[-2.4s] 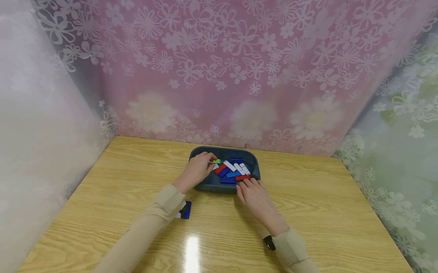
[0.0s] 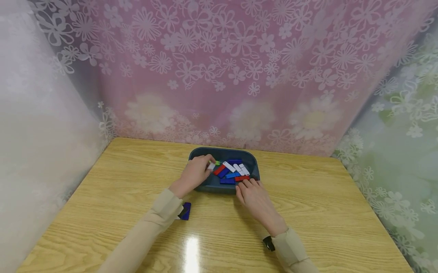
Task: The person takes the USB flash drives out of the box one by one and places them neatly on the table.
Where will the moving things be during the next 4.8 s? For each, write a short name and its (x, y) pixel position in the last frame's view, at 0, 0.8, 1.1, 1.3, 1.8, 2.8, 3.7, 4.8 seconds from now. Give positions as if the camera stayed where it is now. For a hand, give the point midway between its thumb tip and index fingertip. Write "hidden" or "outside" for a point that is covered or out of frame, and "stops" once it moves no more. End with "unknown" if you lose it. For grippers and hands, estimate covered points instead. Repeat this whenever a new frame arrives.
white USB flash drive: (211, 167) (202, 179) (200, 190) (201, 199) (200, 206) (195, 215) stops
left hand: (219, 166) (211, 178) (209, 188) (209, 196) (207, 204) (203, 203) (217, 167) (236, 180)

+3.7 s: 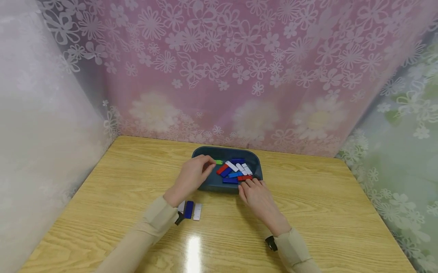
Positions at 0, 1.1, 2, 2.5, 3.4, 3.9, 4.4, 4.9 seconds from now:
dark blue USB flash drive: (231, 180) (233, 182) (226, 170) (224, 172) (212, 204) (210, 207) (208, 210) (205, 213)
left hand: (220, 167) (239, 180) (235, 167) (235, 169) (220, 204) (218, 207) (216, 211) (213, 198)

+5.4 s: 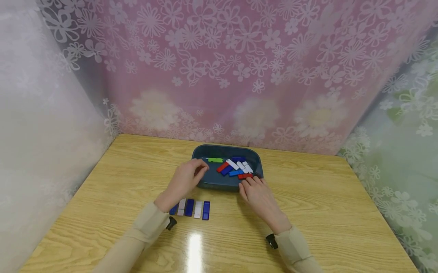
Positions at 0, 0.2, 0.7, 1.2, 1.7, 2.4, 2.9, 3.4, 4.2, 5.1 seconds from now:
green USB flash drive: (216, 160) (216, 160) (219, 160) (219, 161) (216, 165) (216, 158) (217, 167) (218, 197) (218, 209) (214, 212)
left hand: (213, 170) (218, 162) (225, 160) (222, 165) (221, 167) (223, 158) (226, 162) (227, 194) (227, 210) (218, 189)

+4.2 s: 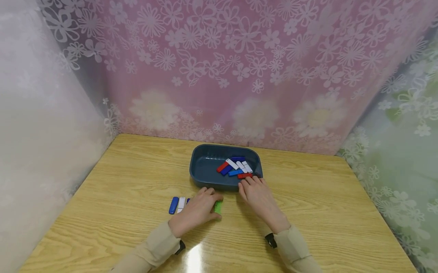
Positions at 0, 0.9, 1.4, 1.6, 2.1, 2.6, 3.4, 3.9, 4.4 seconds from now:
left hand: (226, 209) (218, 188) (213, 179) stops
right hand: (246, 186) (246, 187) (246, 187) (246, 187) (246, 187) (245, 181) (238, 169) (236, 173) (237, 174)

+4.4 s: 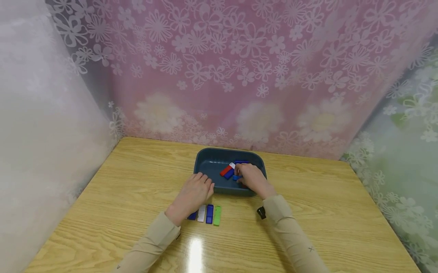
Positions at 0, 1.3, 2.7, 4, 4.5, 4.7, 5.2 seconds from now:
light blue USB flash drive: (237, 177) (228, 208) (225, 217) stops
right hand: (241, 178) (231, 205) (233, 205) (235, 172) (234, 177) (235, 176) (237, 169)

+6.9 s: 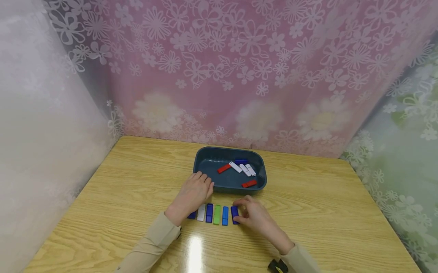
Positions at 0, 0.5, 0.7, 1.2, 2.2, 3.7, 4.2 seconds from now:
right hand: (238, 212) (237, 214) (238, 208) (241, 205) (238, 206) (230, 175) (231, 170)

